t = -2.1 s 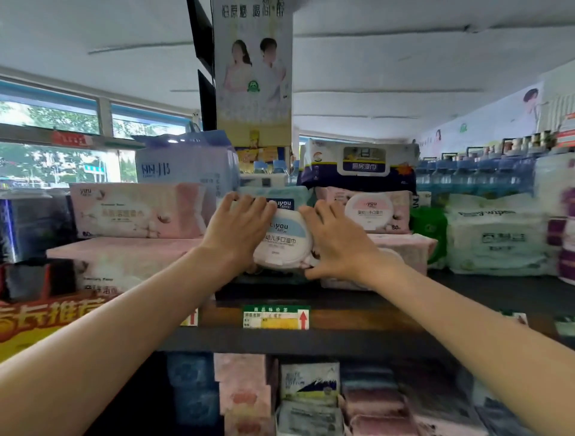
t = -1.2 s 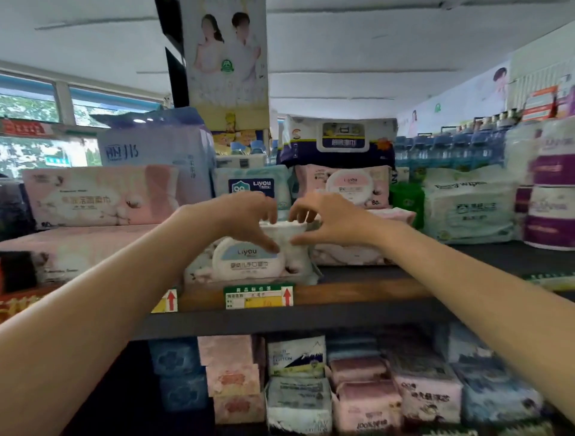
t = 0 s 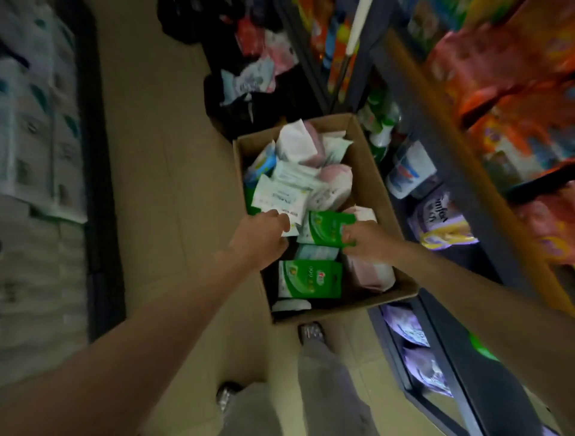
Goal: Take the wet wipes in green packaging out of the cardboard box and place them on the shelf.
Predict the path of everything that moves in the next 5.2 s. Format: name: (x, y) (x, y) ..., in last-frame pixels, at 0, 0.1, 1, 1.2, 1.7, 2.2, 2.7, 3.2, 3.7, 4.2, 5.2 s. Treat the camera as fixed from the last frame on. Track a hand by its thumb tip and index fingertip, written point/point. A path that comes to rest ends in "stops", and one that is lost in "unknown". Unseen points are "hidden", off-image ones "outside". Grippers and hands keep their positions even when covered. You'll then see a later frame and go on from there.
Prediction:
green wet wipes pouch: (327, 228) (327, 228) (320, 174) (200, 51) hidden hidden hidden hidden hidden hidden hidden
green wet wipes pouch: (310, 279) (310, 279) (265, 228) (118, 121) hidden hidden hidden hidden hidden hidden hidden
left hand: (282, 235)/(286, 222) (281, 239)/(286, 222) (260, 236)/(254, 238) (111, 152)/(114, 158) unknown
right hand: (343, 252)/(347, 252) (337, 248)/(338, 242) (305, 170)/(300, 164) (176, 41)/(168, 33) unknown

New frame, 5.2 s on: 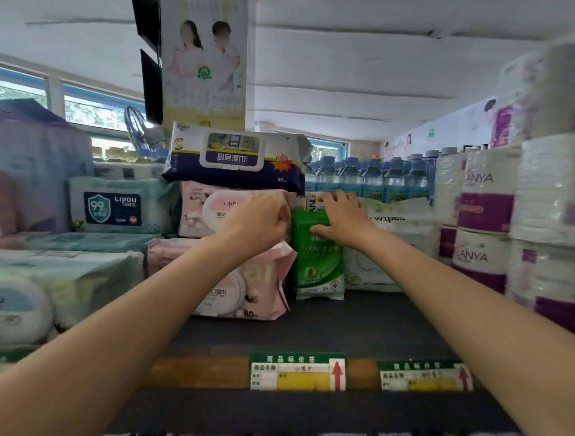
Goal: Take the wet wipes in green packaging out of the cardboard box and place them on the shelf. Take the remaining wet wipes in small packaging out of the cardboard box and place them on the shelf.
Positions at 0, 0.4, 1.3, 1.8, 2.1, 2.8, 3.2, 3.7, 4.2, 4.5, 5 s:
small white wet wipes packet: hidden hidden hidden hidden hidden hidden hidden hidden (414, 218) (367, 238) (360, 275)
small white wet wipes packet: hidden hidden hidden hidden hidden hidden hidden hidden (475, 215) (398, 232) (380, 275)
left hand: (281, 219)/(288, 217) (456, 295)/(467, 292) unknown
right hand: (310, 226)/(320, 194) (570, 282)/(562, 246) unknown

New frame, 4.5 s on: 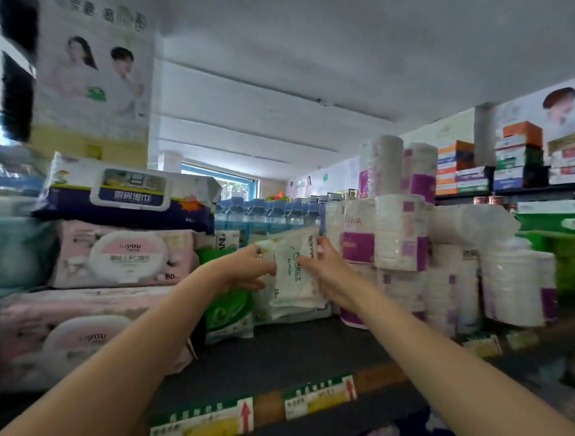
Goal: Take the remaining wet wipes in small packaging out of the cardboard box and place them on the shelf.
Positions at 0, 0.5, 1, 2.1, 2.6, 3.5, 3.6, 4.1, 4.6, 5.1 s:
small white wet wipes packet: (272, 274) (268, 309) hidden hidden hidden hidden hidden hidden hidden hidden
small white wet wipes packet: (296, 268) (284, 308) (276, 311) stops
small white wet wipes packet: hidden hidden hidden hidden hidden hidden hidden (298, 247) (292, 230) (303, 219)
small white wet wipes packet: hidden hidden hidden hidden hidden hidden outside (259, 255) (269, 244) (307, 243)
left hand: (277, 270)/(276, 261) (261, 279)/(252, 259) (420, 332)/(408, 295) unknown
right hand: (295, 259)/(303, 243) (274, 316)/(286, 301) (520, 332)/(523, 320) unknown

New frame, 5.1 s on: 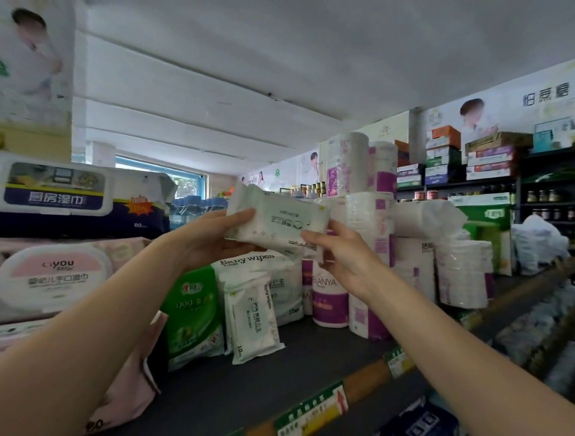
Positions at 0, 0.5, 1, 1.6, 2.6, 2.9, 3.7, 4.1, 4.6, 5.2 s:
small white wet wipes packet: (279, 221) (302, 264) (305, 304) (298, 312) stops
small white wet wipes packet: (286, 247) (268, 272) (284, 307) hidden hidden hidden hidden hidden hidden hidden
teal Liyou wipes pack with navy label: hidden hidden hidden hidden hidden hidden hidden hidden (342, 185) (199, 201)
left hand: (256, 216)/(261, 221) (273, 240)/(273, 244) (282, 272)/(288, 270) (337, 277)/(345, 278) unknown
right hand: (299, 237)/(303, 222) (304, 251)/(301, 229) (306, 285)/(302, 268) (355, 301)/(347, 287) unknown

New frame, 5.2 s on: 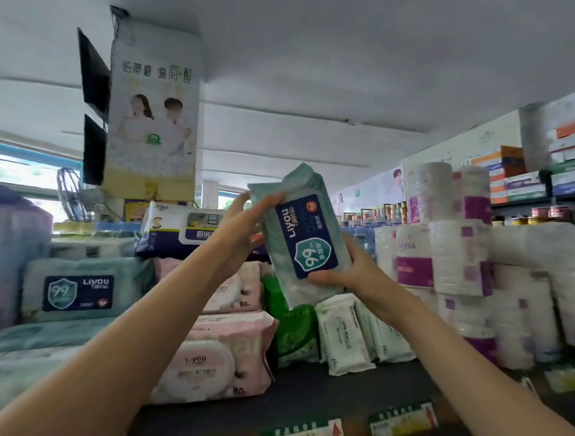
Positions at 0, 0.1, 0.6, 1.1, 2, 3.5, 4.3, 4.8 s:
teal Liyou wipes pack with navy label: (301, 236) (288, 240) (192, 188) (68, 275) hidden hidden hidden hidden
left hand: (286, 199)/(272, 193) (270, 195)/(252, 187) (188, 210)/(177, 174) (34, 294)/(104, 229) outside unknown
right hand: (306, 284)/(314, 232) (295, 286)/(307, 224) (175, 226)/(209, 204) (85, 266)/(128, 245) outside unknown

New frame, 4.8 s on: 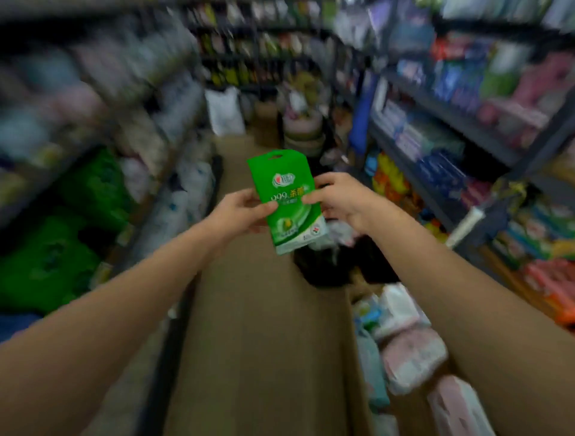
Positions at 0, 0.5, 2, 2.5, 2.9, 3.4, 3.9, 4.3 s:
large pink Liyou wipes pack: (460, 406) (460, 406) (460, 406) (460, 406) (464, 430) (438, 377) (313, 224) hidden

